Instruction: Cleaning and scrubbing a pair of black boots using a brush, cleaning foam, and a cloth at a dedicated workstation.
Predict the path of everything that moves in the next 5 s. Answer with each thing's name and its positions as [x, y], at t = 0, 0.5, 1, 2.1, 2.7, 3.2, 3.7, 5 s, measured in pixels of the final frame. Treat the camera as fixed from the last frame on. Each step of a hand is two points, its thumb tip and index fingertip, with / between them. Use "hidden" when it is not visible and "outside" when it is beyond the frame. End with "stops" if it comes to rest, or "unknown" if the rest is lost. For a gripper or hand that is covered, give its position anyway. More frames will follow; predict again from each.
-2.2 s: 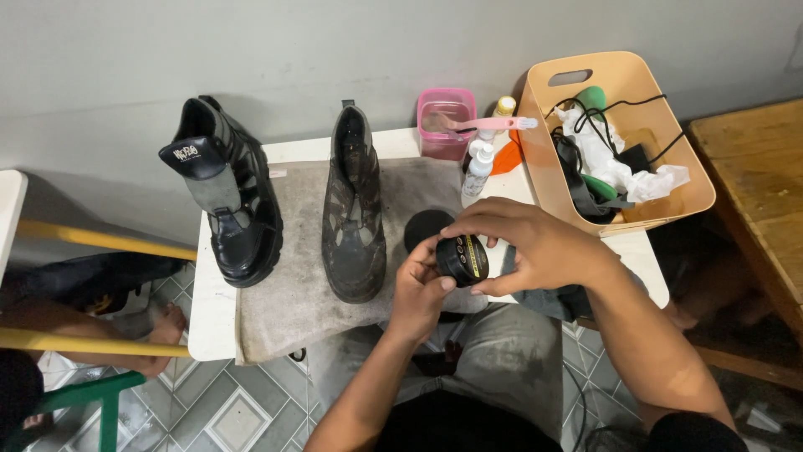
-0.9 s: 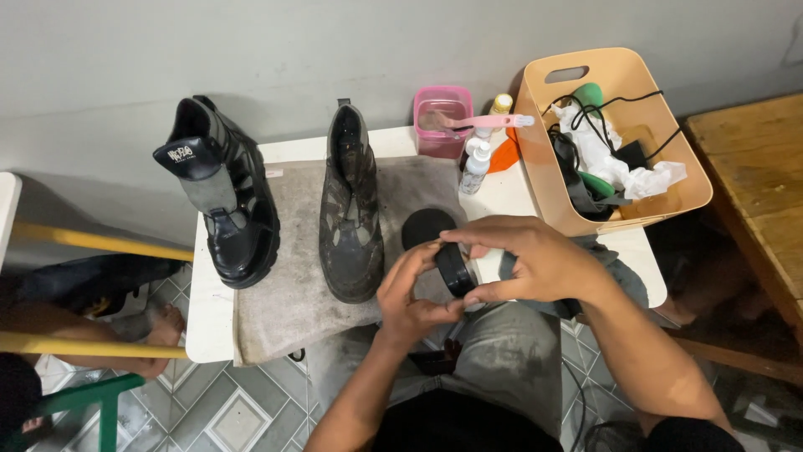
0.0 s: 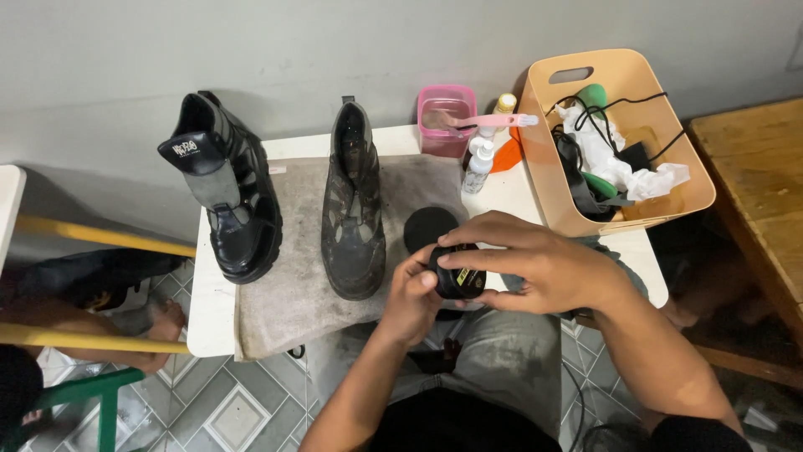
small black shoe polish tin: [458, 271] [457, 264] [459, 260] [455, 262] [457, 263] [458, 266] [463, 269] [469, 312]
left hand: [435, 275]/[457, 251] [440, 272]/[452, 236] [468, 295]/[439, 232] [445, 277]/[445, 237] [465, 291]/[440, 234] [467, 297]/[441, 235] [472, 298]/[445, 251] [435, 275]/[467, 281]
right hand: [470, 294]/[441, 263] [467, 289]/[441, 248] [467, 293]/[453, 230] [466, 286]/[442, 246] [471, 290]/[446, 241] [471, 294]/[446, 242] [472, 295]/[451, 238] [453, 351]/[450, 287]

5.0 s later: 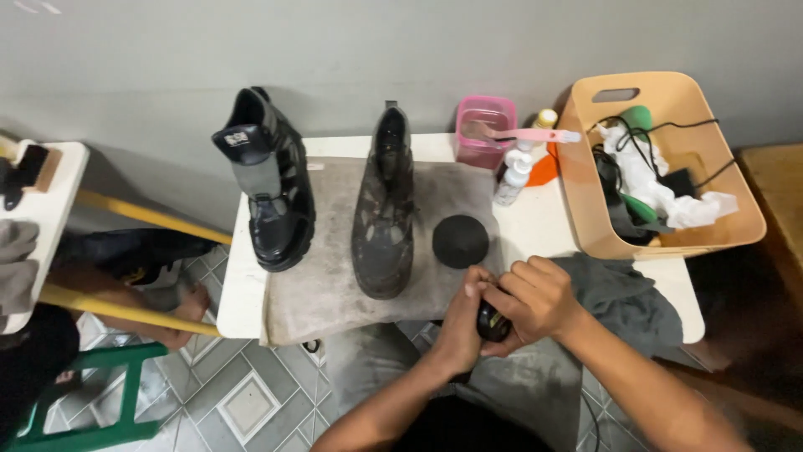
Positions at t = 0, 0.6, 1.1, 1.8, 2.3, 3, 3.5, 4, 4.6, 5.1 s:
small black shoe polish tin: [493, 319] [480, 292] [499, 270] [537, 226] [537, 226] hidden hidden hidden hidden hidden
round black sponge pad: [460, 241] [460, 241] [460, 241] [460, 241] [466, 240] [542, 215] [537, 217] [533, 221] [648, 256] [695, 288]
left hand: [463, 278]/[494, 288] [478, 308]/[481, 285] [469, 274]/[480, 252] [371, 277]/[372, 266] [424, 301]/[421, 291] [408, 298]/[409, 297] [425, 306]/[428, 303] [425, 304]/[427, 302] [477, 326]/[476, 324] [531, 346]/[532, 343]
right hand: [475, 355]/[478, 291] [481, 316]/[479, 264] [483, 282]/[498, 245] [547, 287]/[553, 264] [472, 253]/[492, 220] [523, 245]/[530, 227] [510, 233]/[537, 202] [509, 241]/[530, 209] [605, 274]/[635, 241] [670, 316]/[681, 276]

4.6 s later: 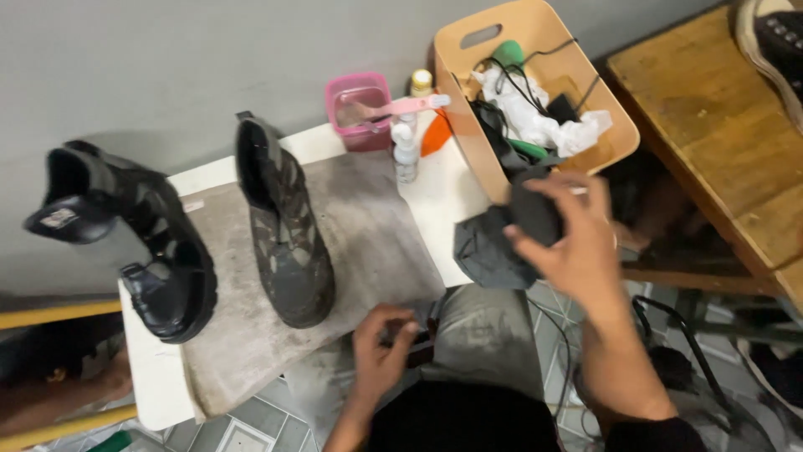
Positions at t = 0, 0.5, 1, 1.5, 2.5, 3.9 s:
round black sponge pad: [540, 208] [597, 208] [590, 215] stops
dusty black and grey boot: [285, 226] [285, 226] [285, 226] [278, 228] [315, 234] [312, 238]
dark grey cloth: [498, 249] [498, 249] [498, 249] [498, 249] [514, 261] [500, 338]
left hand: [412, 322]/[412, 319] [466, 326]/[468, 320] [301, 245]/[288, 249] [254, 188]/[245, 204] [327, 256]/[314, 223] [454, 360]/[497, 251]
right hand: [512, 231]/[529, 189] [587, 236]/[586, 197] [621, 243]/[651, 185] [573, 274]/[584, 230] [547, 278]/[546, 260] [627, 379]/[614, 297]

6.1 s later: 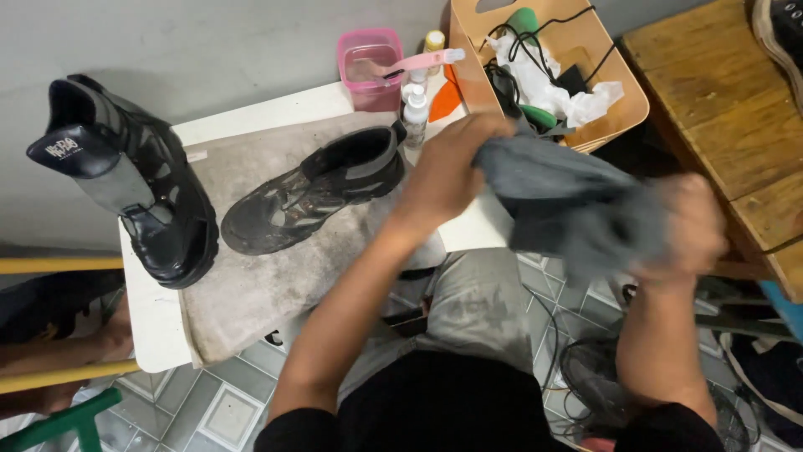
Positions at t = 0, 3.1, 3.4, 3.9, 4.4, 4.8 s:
dark grey cloth: [571, 205] [482, 196] stops
clear plastic toothbrush: hidden hidden [380, 67] [379, 65] [377, 62] [381, 47]
right hand: [648, 205]/[636, 222] [498, 305]/[484, 296] [390, 84]/[401, 71] [400, 61]/[402, 61] [423, 76]/[403, 72] [424, 46]/[407, 38]

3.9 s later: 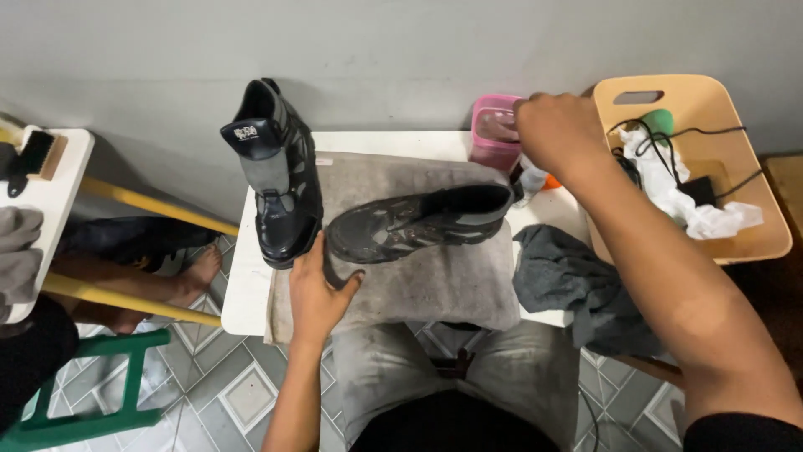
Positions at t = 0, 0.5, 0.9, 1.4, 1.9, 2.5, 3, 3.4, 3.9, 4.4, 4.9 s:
dusty black and grey boot: [418, 222] [419, 220] [423, 222] [426, 218] [417, 201] stops
clear plastic toothbrush: [519, 131] [518, 128] [526, 116] [511, 139] [465, 230] [463, 232] [439, 249] [439, 251] [443, 247] [448, 237] [444, 227]
left hand: [358, 278]/[319, 231] [365, 271]/[321, 206] [367, 271]/[316, 200] [375, 276]/[305, 215] [371, 280]/[308, 238] [390, 291]/[329, 247] [382, 284]/[336, 240] stops
right hand: [532, 129]/[532, 128] [559, 151]/[539, 141] [569, 126]/[554, 114] [548, 195]/[529, 171] [495, 273]/[484, 262] [496, 244]/[479, 250] [475, 256]/[467, 253] [468, 260]/[466, 260] [470, 259]/[471, 263] [471, 250]/[471, 257] [464, 244]/[467, 252]

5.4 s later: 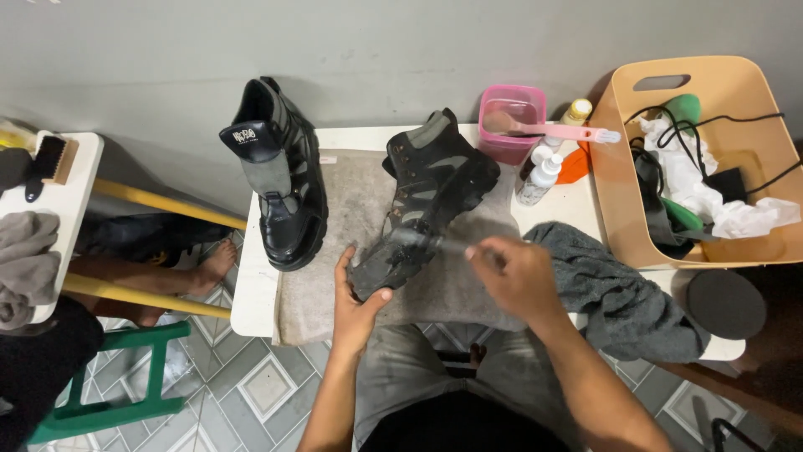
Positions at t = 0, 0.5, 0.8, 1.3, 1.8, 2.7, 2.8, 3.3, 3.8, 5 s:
dusty black and grey boot: [424, 202] [428, 203] [428, 204] [430, 204] [433, 206] [422, 201] [421, 202] [414, 199] [384, 197] [391, 211]
clear plastic toothbrush: [442, 244] [422, 268] [428, 253] [438, 237] [423, 264] [448, 260] [477, 223] [514, 216] [493, 237] [500, 252]
left hand: [391, 288]/[348, 245] [398, 292]/[350, 247] [398, 294]/[351, 247] [402, 297]/[351, 247] [406, 300]/[355, 249] [385, 284]/[350, 248] [383, 283]/[350, 248] [368, 274]/[347, 250] [330, 269]/[332, 261] [356, 296]/[320, 268]
right hand: [468, 254]/[473, 260] [459, 262]/[466, 272] [456, 267]/[464, 277] [461, 253]/[472, 264] [456, 256]/[466, 269] [480, 261]/[483, 274] [490, 246]/[492, 260] [533, 242]/[527, 244] [499, 257]/[511, 248] [503, 146]/[505, 81]

